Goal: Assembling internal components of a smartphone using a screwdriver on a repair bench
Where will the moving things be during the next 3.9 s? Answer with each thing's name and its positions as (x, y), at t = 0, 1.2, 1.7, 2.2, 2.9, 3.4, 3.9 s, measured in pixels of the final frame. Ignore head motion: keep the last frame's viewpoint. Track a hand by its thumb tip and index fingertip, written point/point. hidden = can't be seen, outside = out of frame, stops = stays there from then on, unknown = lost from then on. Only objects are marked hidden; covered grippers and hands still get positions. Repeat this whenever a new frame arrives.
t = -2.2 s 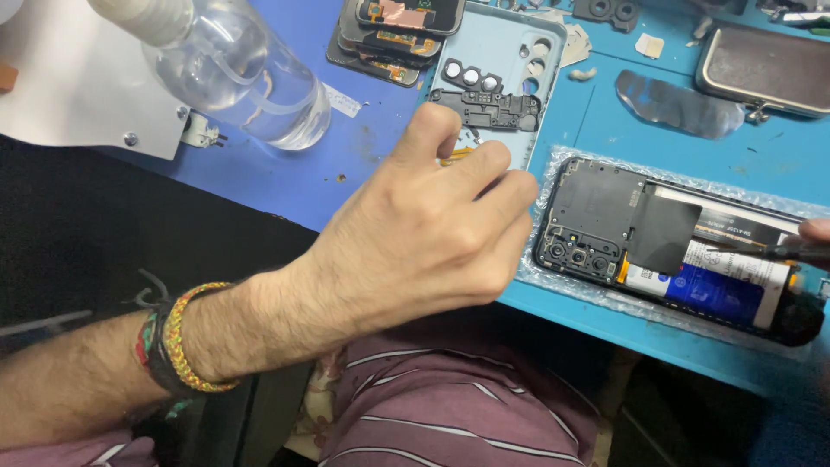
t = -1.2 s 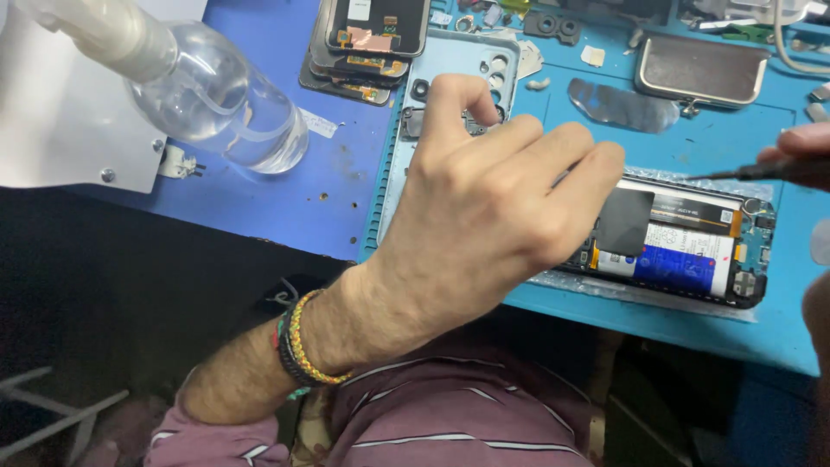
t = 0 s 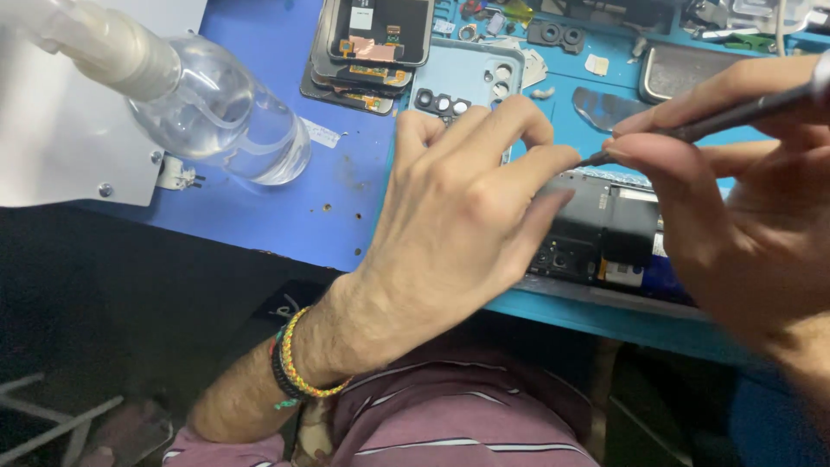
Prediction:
black precision screwdriver: (707, 127) (650, 132) (655, 136) (629, 148) (639, 156) (658, 158) (639, 162)
left hand: (560, 193)/(572, 162) (619, 305)/(629, 271) (666, 304)/(714, 264) (680, 326)/(716, 255) (675, 307)/(714, 255) (676, 302)/(710, 252) (673, 304)/(706, 251)
right hand: (634, 141)/(723, 89) (622, 114)/(655, 120) (622, 109)/(612, 152) (638, 119)/(618, 111) (643, 153)/(628, 165) (659, 147)/(655, 166) (649, 143)/(632, 153)

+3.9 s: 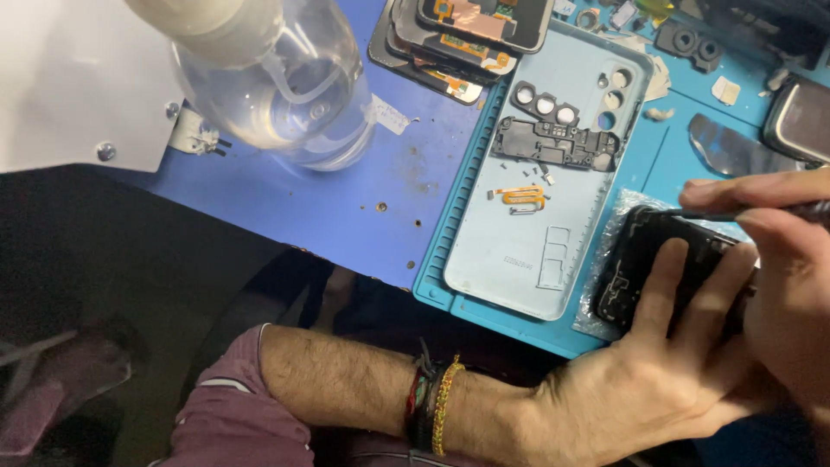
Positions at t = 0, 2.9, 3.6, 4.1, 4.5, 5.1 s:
black plastic speaker module: (555, 145) (585, 155) (594, 161) outside (786, 367) (786, 355)
left hand: (750, 374)/(805, 329) (531, 149)/(577, 144) (542, 125)/(555, 165) outside outside outside

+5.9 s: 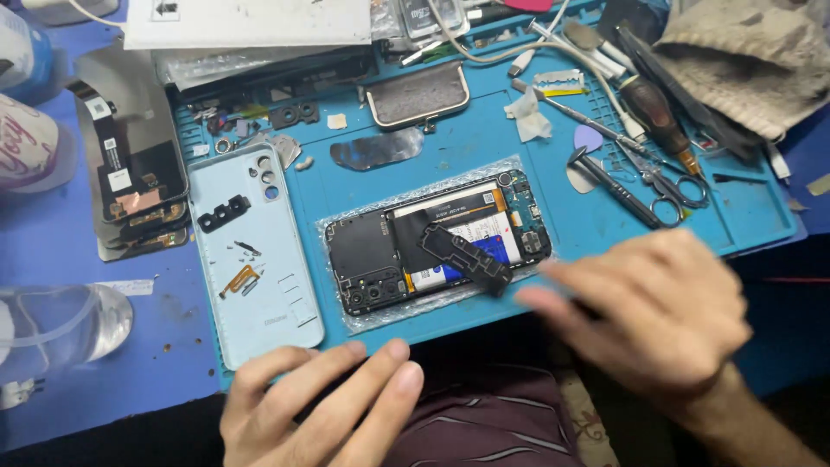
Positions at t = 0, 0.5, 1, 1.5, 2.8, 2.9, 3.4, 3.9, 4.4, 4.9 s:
clear spray bottle: (45, 331) (45, 331) (45, 331) (45, 331) outside outside outside outside stops
small white cleaning brush: hidden hidden hidden hidden outside outside outside outside (608, 320) (599, 228)
left hand: (403, 371)/(414, 363) (422, 436)/(435, 429) (399, 401)/(414, 388) (418, 417)/(441, 401) outside outside outside outside (459, 370)/(403, 307) (481, 288)/(481, 256)
right hand: (527, 268)/(551, 262) (730, 10)/outside (579, 43)/(559, 25) (592, 45)/(594, 34) outside outside outside outside (559, 339)/(566, 259) (594, 268)/(567, 254)

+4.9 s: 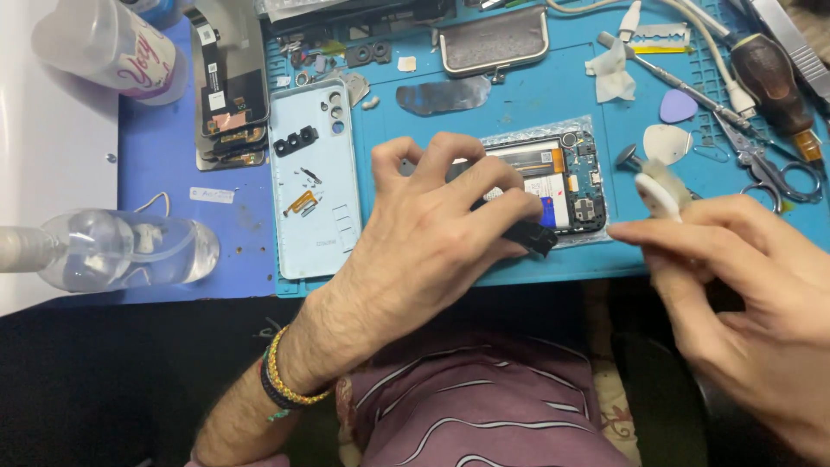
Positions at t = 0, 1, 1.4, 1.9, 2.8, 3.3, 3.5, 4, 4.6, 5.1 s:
black plastic speaker module: (516, 223) (393, 317) (366, 385) (368, 417) (376, 406) (380, 406) (376, 401) (368, 395) (421, 349) (430, 353)
small white cleaning brush: (664, 197) (607, 293) (491, 368) (464, 402) (494, 361) (449, 415) (446, 398) (466, 386) (526, 304) (508, 325)
left hand: (522, 244)/(526, 207) (410, 295)/(393, 198) (379, 367)/(360, 305) (386, 408)/(357, 328) (393, 391)/(364, 327) (393, 388)/(365, 329) (391, 387)/(361, 333) (369, 384)/(342, 315) (401, 361)/(425, 328) (412, 366)/(440, 333)
right hand: (648, 240)/(621, 221) (589, 330)/(579, 337) (503, 366)/(507, 356) (459, 370)/(467, 377) (508, 351)/(500, 380) (472, 374)/(467, 395) (451, 385)/(452, 405) (494, 357)/(491, 376) (565, 304)/(555, 299) (529, 311)/(514, 320)

